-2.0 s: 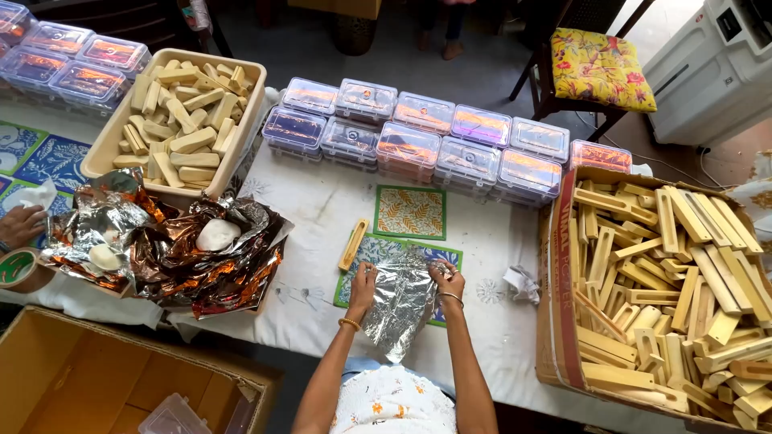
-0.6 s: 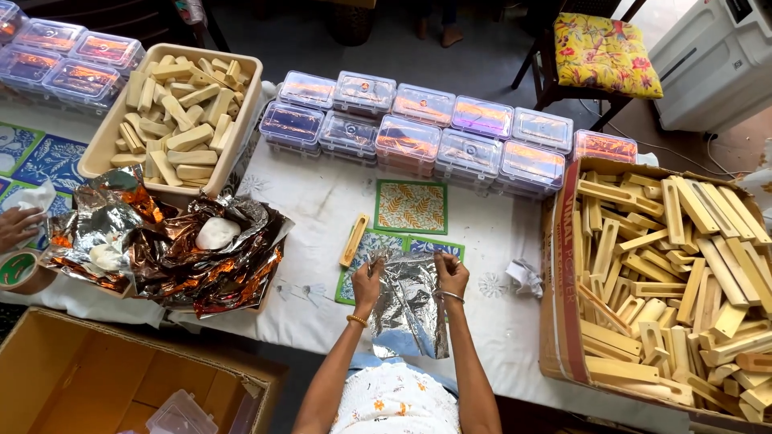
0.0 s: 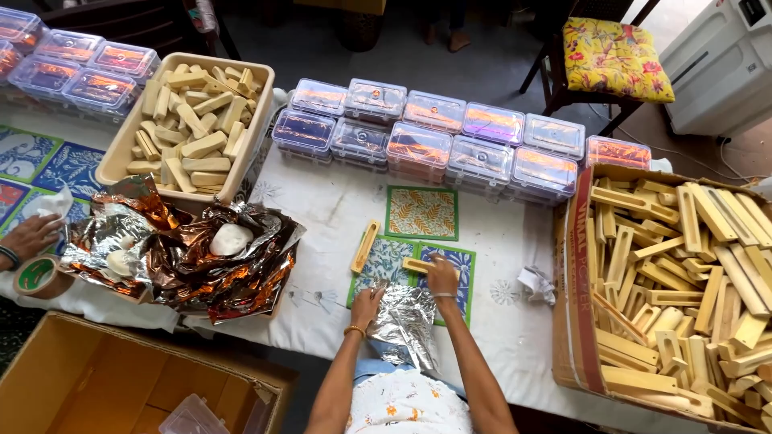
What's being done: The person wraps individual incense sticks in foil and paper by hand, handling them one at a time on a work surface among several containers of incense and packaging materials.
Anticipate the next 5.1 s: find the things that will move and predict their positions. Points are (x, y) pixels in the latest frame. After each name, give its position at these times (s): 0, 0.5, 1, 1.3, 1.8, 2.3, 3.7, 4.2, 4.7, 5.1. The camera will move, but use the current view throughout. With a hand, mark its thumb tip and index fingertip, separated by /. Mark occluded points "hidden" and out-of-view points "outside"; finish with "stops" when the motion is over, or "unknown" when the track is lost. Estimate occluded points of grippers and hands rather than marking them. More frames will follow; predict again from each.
silver and copper foil sheet: (404, 323) (394, 323) (402, 322) (403, 322) (401, 319) (407, 316) (443, 311) (441, 312) (446, 308) (441, 286)
slotted wooden incense holder: (364, 246) (377, 243) (401, 255) (405, 251) (426, 262) (427, 262) (452, 267) stops
slotted wooden incense holder: (421, 266) (424, 266) (424, 266) (424, 266) (422, 266) (425, 267) (460, 272) (457, 268) stops
left hand: (384, 288)/(380, 291) (383, 286)/(379, 290) (382, 287)/(379, 288) (384, 287)/(381, 292) (382, 284)/(381, 290) (386, 284)/(379, 294) (431, 303)/(425, 269) stops
right hand: (428, 264)/(428, 258) (373, 253)/(367, 244) (405, 245)/(396, 234) (412, 262)/(411, 242) (438, 271)/(441, 257) (440, 273)/(440, 262) (461, 282)/(463, 266) (466, 276)/(462, 259) (451, 269)/(459, 251) (453, 276)/(454, 263)

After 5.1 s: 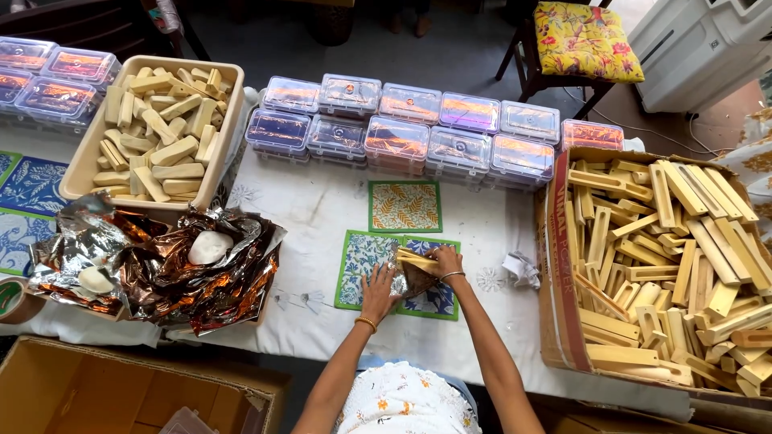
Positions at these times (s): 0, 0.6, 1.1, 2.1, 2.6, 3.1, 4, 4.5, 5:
silver and copper foil sheet: (413, 280) (423, 309) (415, 307) (417, 301) (416, 299) (415, 291) (405, 290) (405, 290) (411, 292)
left hand: (401, 295)/(392, 266) (412, 325)/(417, 320) (406, 274)/(414, 249) (399, 263)/(407, 256) (408, 268)/(407, 257) (402, 277)/(405, 263) (389, 275)/(376, 259) (399, 267)/(400, 259) (397, 262)/(402, 258)

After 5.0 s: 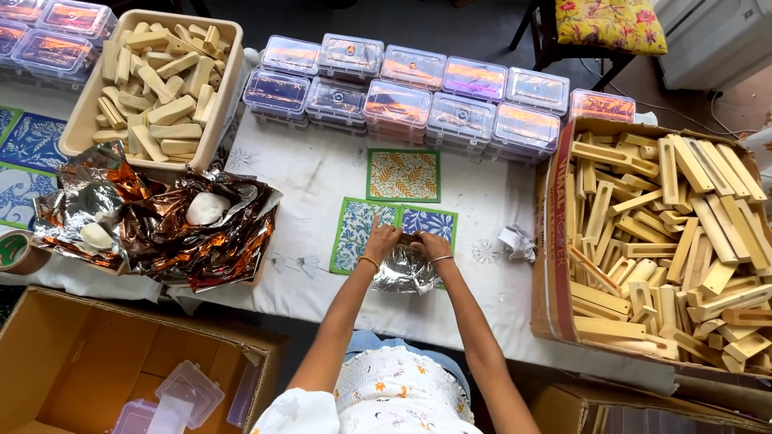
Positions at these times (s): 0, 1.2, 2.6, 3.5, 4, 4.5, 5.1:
left hand: (394, 235)/(399, 231) (387, 252)/(373, 219) (400, 252)/(405, 236) (398, 252)/(405, 236) stops
right hand: (410, 243)/(414, 233) (410, 256)/(415, 236) (440, 259)/(449, 263) (445, 274)/(448, 276) (443, 256)/(440, 247) (452, 253)/(450, 249) (465, 255)/(463, 252)

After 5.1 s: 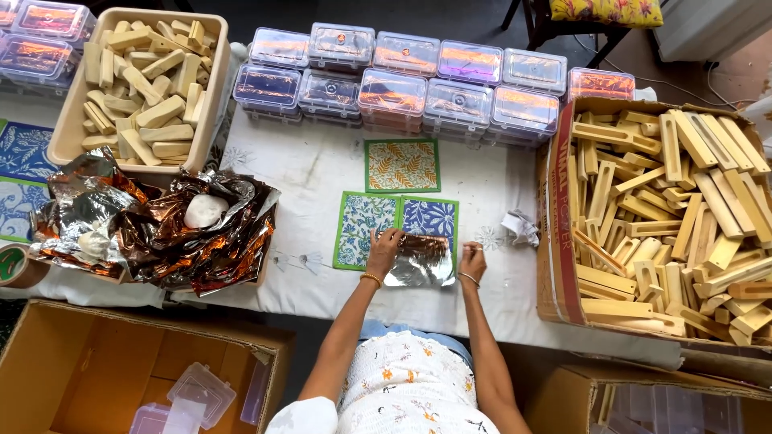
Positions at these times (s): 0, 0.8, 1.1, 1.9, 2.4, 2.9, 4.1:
silver and copper foil sheet: (422, 259) (403, 244) (402, 242) (405, 240) (408, 238) (400, 235) (405, 240)
left hand: (393, 245)/(403, 231) (412, 257)/(368, 225) (411, 259)/(366, 227) (404, 257)/(383, 212) (400, 232)/(401, 216) (404, 248)/(372, 207) (404, 240)/(397, 214)
right hand: (465, 245)/(463, 243) (420, 233)/(413, 220) (413, 237)/(412, 216) (414, 235)/(414, 211) (414, 238)/(413, 208) (414, 230)/(410, 207) (412, 228)/(408, 211)

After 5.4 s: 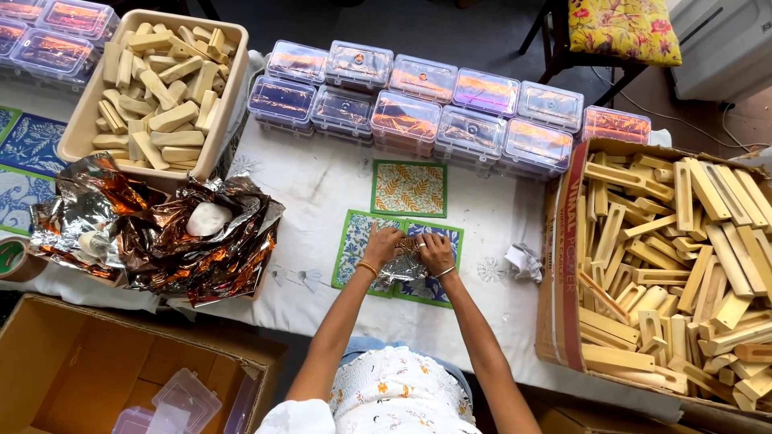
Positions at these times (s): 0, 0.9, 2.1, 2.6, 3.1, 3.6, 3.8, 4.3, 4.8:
left hand: (400, 251)/(403, 235) (401, 258)/(404, 241) (402, 246)/(407, 238) (372, 257)/(364, 230) (372, 234)/(367, 220) (395, 252)/(403, 249) (393, 259)/(401, 248) (368, 250)/(368, 233) (397, 258)/(406, 251)
right hand: (421, 244)/(419, 234) (425, 254)/(419, 245) (416, 252)/(415, 237) (416, 263)/(419, 243) (422, 263)/(413, 241) (414, 269)/(418, 246) (416, 264)/(419, 247) (413, 273)/(417, 252) (418, 270)/(422, 254)

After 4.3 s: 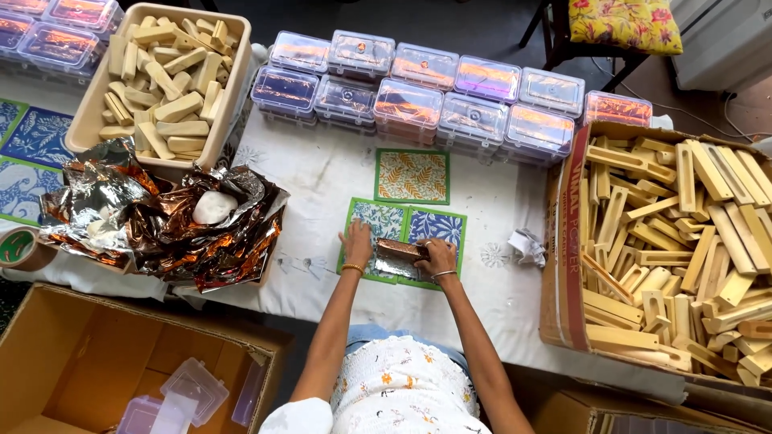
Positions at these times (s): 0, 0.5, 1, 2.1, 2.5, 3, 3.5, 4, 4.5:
silver and copper foil sheet: (399, 253) (415, 253) (410, 248) (405, 248) (449, 223) (493, 215) (495, 224) stops
left hand: (368, 242)/(368, 225) (397, 249)/(406, 242) (392, 244)/(395, 228) (374, 241)/(364, 217) (370, 246)/(361, 225) (370, 248)/(362, 227) (414, 254)/(402, 233) (435, 273)/(429, 247) (435, 273)/(429, 248)
right hand: (414, 263)/(417, 242) (418, 260)/(422, 244) (421, 248)/(427, 238) (420, 264)/(424, 243) (446, 243)/(461, 230) (483, 230)/(509, 225) (578, 247)/(592, 241) (612, 263)/(622, 252) (643, 252)/(684, 250)

